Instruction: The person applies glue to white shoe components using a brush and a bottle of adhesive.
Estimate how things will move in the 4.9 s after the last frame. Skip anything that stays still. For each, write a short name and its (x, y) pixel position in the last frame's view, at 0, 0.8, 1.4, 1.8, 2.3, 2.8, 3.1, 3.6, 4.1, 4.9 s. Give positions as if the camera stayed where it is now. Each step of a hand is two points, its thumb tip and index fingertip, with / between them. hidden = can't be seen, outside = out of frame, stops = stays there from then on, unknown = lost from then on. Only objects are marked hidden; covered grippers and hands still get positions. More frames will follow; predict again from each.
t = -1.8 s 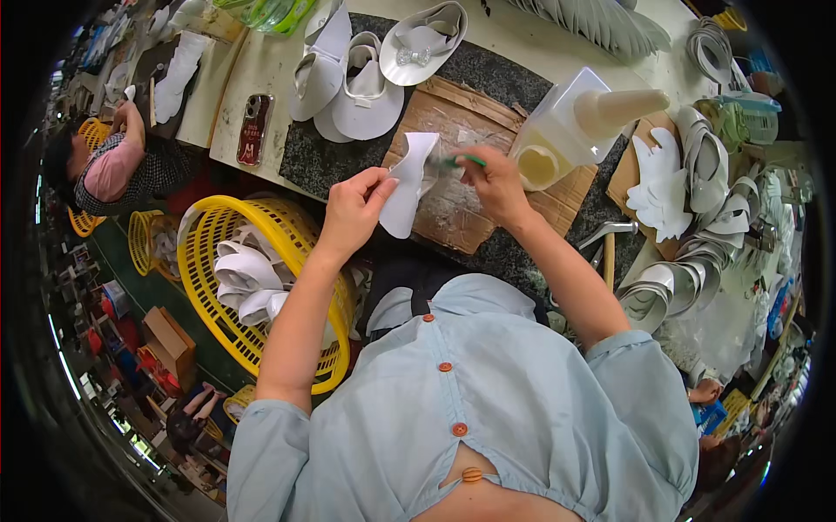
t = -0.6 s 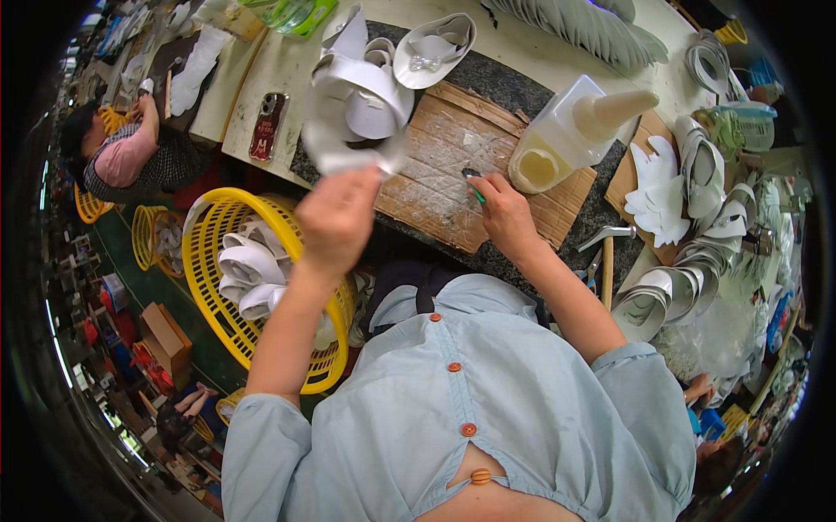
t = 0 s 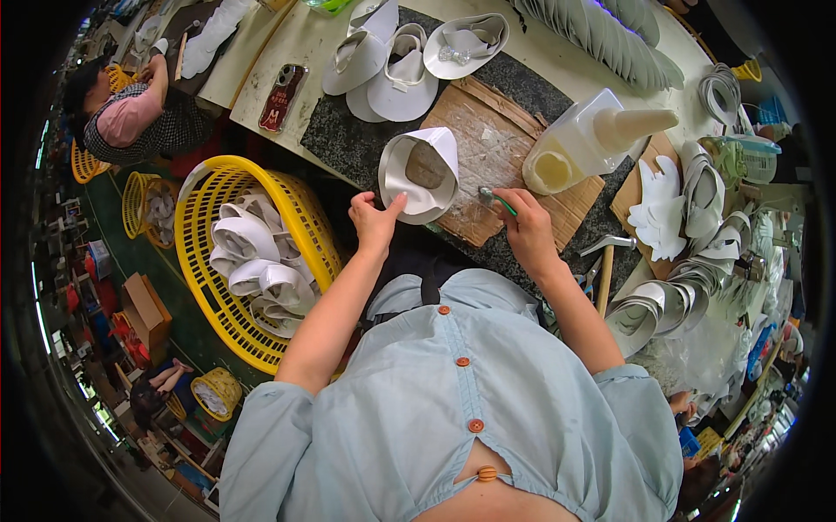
green glue brush: (498, 201) (528, 195) (569, 191) (488, 152) (461, 164) (491, 195) (502, 194) (523, 191) (579, 177) (587, 185)
white shoe upper: (419, 175) (436, 162) (439, 149) (451, 157) (429, 163) (419, 150) (405, 109) (440, 147) (442, 159) (447, 145)
left hand: (402, 197)/(372, 196) (404, 172)/(397, 159) (402, 160)/(396, 147) (425, 169)/(420, 158) (394, 178)/(385, 169) (374, 159)/(366, 149) (344, 125)/(335, 108) (387, 173)/(397, 159) (394, 176)/(397, 151) (390, 161)/(390, 130)
right hand: (506, 212)/(497, 195) (540, 195)/(536, 187) (594, 189)/(578, 186) (482, 154)/(481, 143) (464, 170)/(463, 160) (500, 197)/(498, 193) (510, 196)/(509, 188) (542, 193)/(533, 181) (595, 187)/(593, 177) (599, 189)/(598, 182)

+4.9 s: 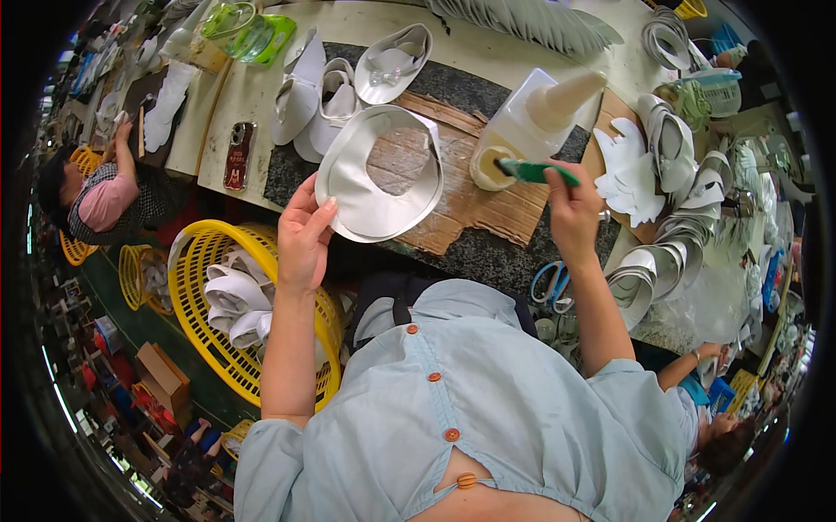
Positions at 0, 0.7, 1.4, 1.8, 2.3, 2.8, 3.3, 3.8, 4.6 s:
green glue brush: (536, 172) (446, 180) (428, 203) (427, 176) (422, 157) (429, 183) (446, 181) (487, 177) (516, 191)
white shoe upper: (380, 174) (415, 171) (401, 172) (364, 159) (215, 283) (251, 309) (248, 323) stops
white shoe upper: (393, 63) (393, 63) (393, 63) (393, 63) (393, 63) (393, 63) (393, 63) (403, 72) (360, 160)
left hand: (334, 201)/(330, 170) (365, 195)/(365, 161) (342, 197)/(344, 161) (325, 210)/(319, 173) (221, 329)/(202, 315) (279, 333)/(262, 325) (262, 226)/(253, 212) (392, 39)/(395, 36) (333, 192)/(336, 160)
right hand: (549, 173)/(547, 165) (484, 182)/(473, 163) (474, 225)/(443, 211) (455, 180)/(441, 171) (451, 151)/(438, 140) (449, 179)/(440, 169) (468, 179)/(460, 170) (505, 178)/(499, 171) (522, 181)/(515, 169)

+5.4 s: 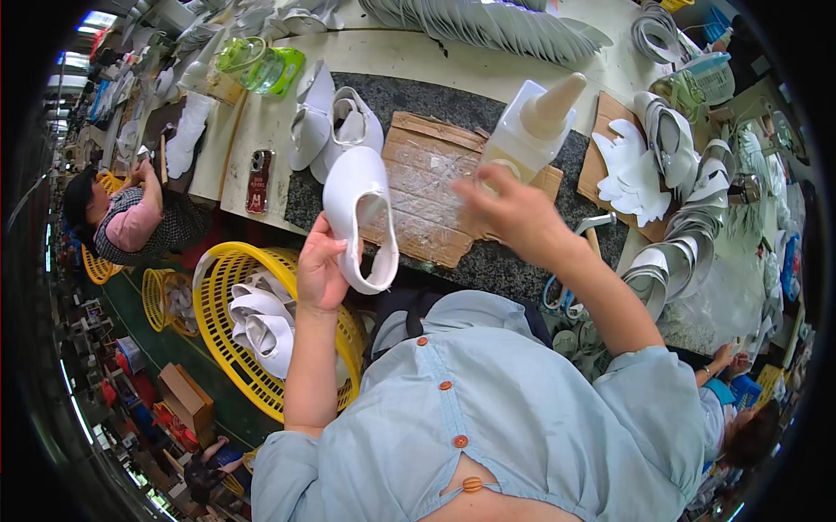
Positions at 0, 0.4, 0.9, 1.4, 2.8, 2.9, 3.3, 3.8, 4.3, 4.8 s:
green glue brush: (489, 191) (519, 180) (495, 154) (455, 170) (449, 204) (472, 169) (482, 170) (467, 195) (531, 185) (400, 188)
white shoe upper: (361, 217) (383, 217) (409, 210) (409, 196) (367, 167) (376, 170) (380, 191) (373, 197) (359, 149) (362, 192)
left hand: (344, 244)/(347, 207) (360, 243)/(362, 201) (374, 237)/(388, 188) (390, 216)/(402, 186) (342, 177)/(355, 151) (337, 180)/(349, 150) (322, 201)/(337, 171) (335, 213)/(346, 189) (360, 195)/(365, 177) (371, 235)/(374, 224)
right hand: (494, 217)/(463, 180) (532, 176)/(532, 170) (506, 151)/(491, 152) (462, 192)/(455, 170) (470, 203)/(460, 189) (487, 180)/(474, 171) (503, 160)/(484, 158) (481, 201)/(476, 185) (533, 182)/(530, 182) (412, 204)/(403, 196)

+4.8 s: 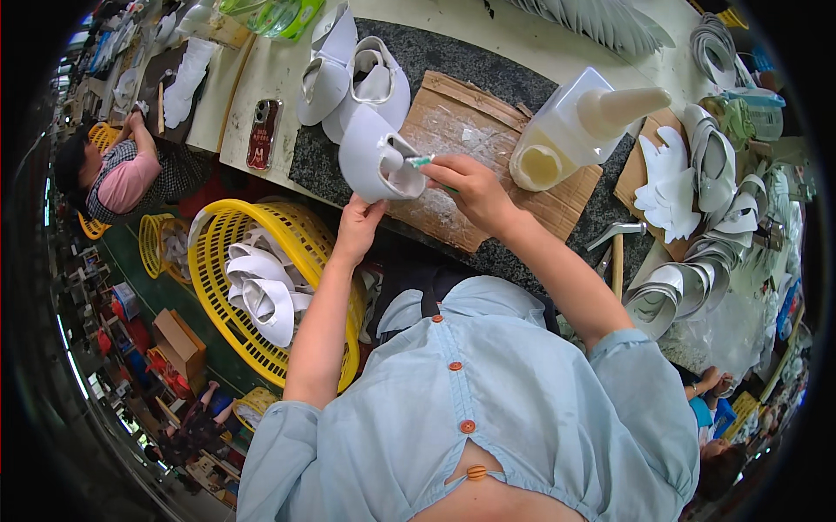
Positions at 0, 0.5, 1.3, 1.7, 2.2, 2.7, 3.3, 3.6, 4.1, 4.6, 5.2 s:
green glue brush: (426, 162) (439, 196) (461, 203) (457, 200) (539, 168) (432, 169) (431, 176) (467, 180) (449, 175) (472, 214) (495, 220)
white shoe upper: (379, 157) (391, 178) (390, 182) (380, 162) (398, 201) (405, 187) (408, 181) (408, 189) (427, 202) (439, 201) (378, 165)
left hand: (385, 204)/(388, 192) (385, 230)/(394, 217) (378, 205)/(378, 214) (355, 198)/(355, 212) (373, 170)/(360, 170) (393, 181)/(367, 180) (393, 197)/(374, 203) (384, 218)/(364, 200) (394, 206)/(387, 191) (413, 223)/(409, 210) (332, 195)/(320, 170)
right hand: (437, 181)/(428, 172) (443, 196)/(439, 191) (476, 218)/(469, 207) (462, 226)/(454, 211) (559, 167)/(552, 154) (434, 175)/(430, 163) (439, 182)/(436, 170) (477, 182)/(473, 170) (443, 184)/(440, 170) (467, 213)/(463, 204) (500, 222)/(501, 214)

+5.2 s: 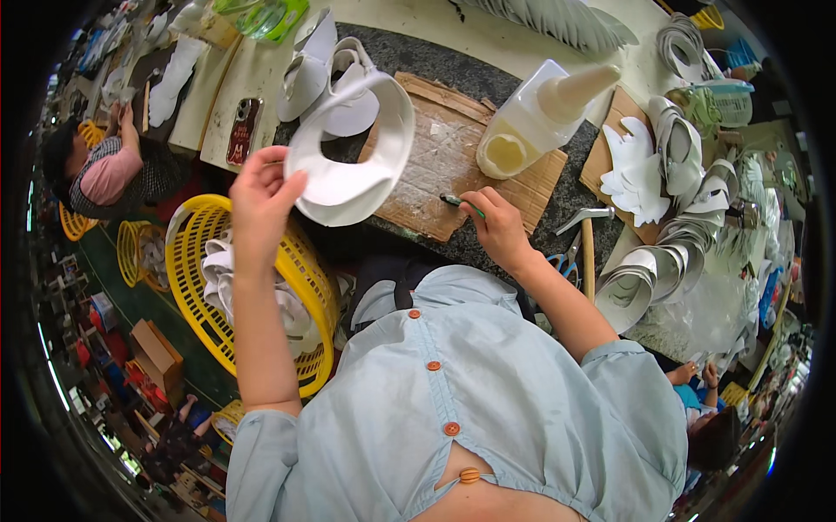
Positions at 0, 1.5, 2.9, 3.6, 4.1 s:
green glue brush: (462, 205) (571, 162) (433, 177) (398, 183) (422, 175)
white shoe upper: (350, 149) (447, 166) (376, 130) (185, 315) (228, 361)
left hand: (306, 176)/(296, 154) (385, 194)/(384, 145) (344, 178)/(330, 138) (191, 344)/(178, 342) (229, 378)/(222, 375)
right hand: (467, 207)/(468, 200) (595, 169)/(581, 159) (461, 197)/(449, 183) (413, 173)/(409, 162) (438, 163)/(435, 157)

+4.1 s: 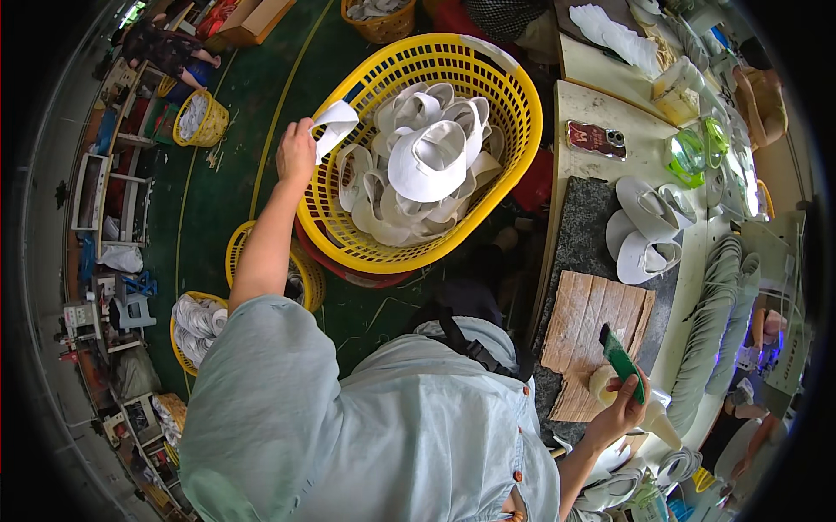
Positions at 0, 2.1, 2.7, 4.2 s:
green glue brush: (622, 361) (622, 387) (616, 309) (634, 417)
white shoe upper: (647, 209) (672, 201) (620, 183) (644, 324)
left hand: (310, 133)/(312, 122) (655, 188)/(656, 177) (600, 168)/(602, 159) (625, 296)/(630, 294)
right hand: (637, 377)/(633, 367) (627, 400)/(626, 392) (642, 284)/(647, 268) (643, 413)/(641, 415)

